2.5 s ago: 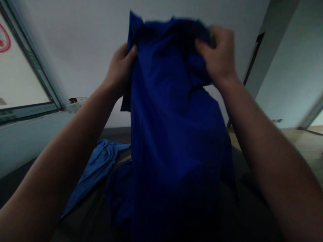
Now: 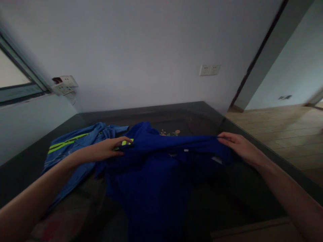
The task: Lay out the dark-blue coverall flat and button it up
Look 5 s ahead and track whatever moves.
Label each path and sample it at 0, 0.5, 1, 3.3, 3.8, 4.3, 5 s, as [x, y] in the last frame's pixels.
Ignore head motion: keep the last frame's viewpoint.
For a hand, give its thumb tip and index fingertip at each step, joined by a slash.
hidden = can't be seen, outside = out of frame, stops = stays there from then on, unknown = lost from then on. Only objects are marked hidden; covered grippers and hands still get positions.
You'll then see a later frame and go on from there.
dark-blue coverall with neon stripes: [161, 173] [161, 164] [152, 137] [165, 152] [164, 163] [161, 178] [167, 169]
right hand: [216, 139]/[216, 142] [287, 120]/[267, 124] [189, 54]/[192, 60] [232, 129]/[228, 130] unknown

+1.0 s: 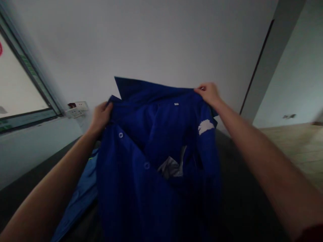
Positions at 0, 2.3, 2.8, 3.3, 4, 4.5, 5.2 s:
dark-blue coverall with neon stripes: [159, 168] [174, 186] [173, 203] [171, 227] [175, 208] [175, 200] [169, 202]
right hand: [194, 88]/[196, 91] [250, 162]/[244, 162] unknown

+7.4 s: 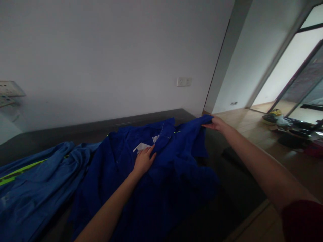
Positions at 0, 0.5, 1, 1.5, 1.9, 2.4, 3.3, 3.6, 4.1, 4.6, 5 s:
dark-blue coverall with neon stripes: [154, 182] [155, 177] [155, 176] [150, 182] [151, 184] [156, 183] [164, 178] [168, 174] [158, 187] [156, 179] [158, 178]
left hand: [156, 153]/[155, 145] [156, 154]/[156, 146] [156, 155]/[157, 148] [133, 173]/[128, 172] [118, 193]/[118, 196] [112, 157]/[122, 162] [147, 220]/[151, 213] [127, 212]/[136, 212] [146, 207]/[153, 195] [120, 153]/[117, 153] [115, 150]/[109, 150]
right hand: [204, 118]/[203, 117] [215, 110]/[212, 102] [209, 133]/[206, 132] [170, 169]/[164, 166] [182, 171]/[178, 177] [194, 179]/[188, 163] [197, 158]/[194, 158] [218, 171]/[211, 166] [178, 193]/[172, 196] [165, 222]/[164, 204] [167, 209]/[167, 208]

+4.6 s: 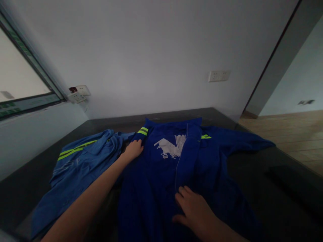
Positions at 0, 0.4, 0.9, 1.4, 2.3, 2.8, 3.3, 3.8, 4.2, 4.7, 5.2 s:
dark-blue coverall with neon stripes: [172, 178] [174, 177] [177, 175] [182, 175] [177, 180] [177, 178] [177, 178] [176, 175] stops
left hand: [143, 146]/[141, 145] [139, 142]/[135, 141] [147, 123]/[147, 128] [177, 132]/[177, 131] [125, 160]/[120, 160] [46, 122]/[43, 120] [89, 142]/[86, 140] [128, 135]/[128, 137] [124, 128]/[123, 129] [146, 138]/[144, 132] [151, 148]/[151, 141]
right hand: [175, 223]/[176, 205] [178, 212]/[178, 210] [190, 229]/[179, 203] outside [171, 157]/[170, 148] [172, 159]/[171, 150] [172, 159]/[171, 150] [177, 154]/[173, 152] [173, 157]/[173, 159] [172, 156]/[170, 156] [176, 150]/[177, 143]

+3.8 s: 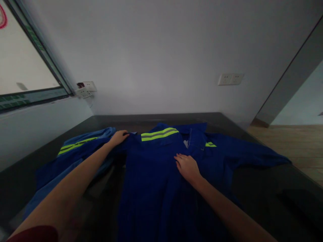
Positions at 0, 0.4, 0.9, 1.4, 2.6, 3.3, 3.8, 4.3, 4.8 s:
dark-blue coverall with neon stripes: [174, 183] [174, 182] [175, 184] [174, 183] [172, 181] [174, 178] [174, 182] [174, 187] [172, 197]
left hand: [129, 135]/[129, 136] [125, 127]/[125, 128] [146, 139]/[146, 133] [151, 150]/[152, 143] outside/[154, 237] [118, 224]/[128, 213] [61, 202]/[75, 183] outside/[97, 218] outside/[90, 221]
right hand: [177, 161]/[173, 158] [173, 163]/[173, 166] [171, 163]/[170, 163] [177, 156]/[178, 148] [221, 216]/[216, 202] [242, 229]/[232, 211] [313, 220]/[313, 204] unknown

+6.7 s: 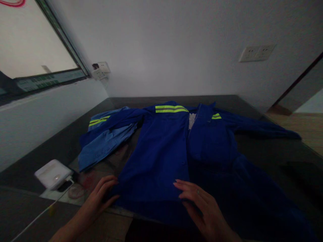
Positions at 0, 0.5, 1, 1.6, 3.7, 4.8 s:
dark-blue coverall with neon stripes: [186, 156] [187, 158] [187, 156] [186, 157] [182, 148] [183, 146]
left hand: [116, 191]/[117, 183] [100, 199]/[109, 196] [112, 175]/[118, 174] [134, 132]/[134, 135] [96, 126]/[96, 124] [135, 122]/[141, 114]
right hand: [185, 202]/[177, 200] [197, 218]/[189, 216] unknown

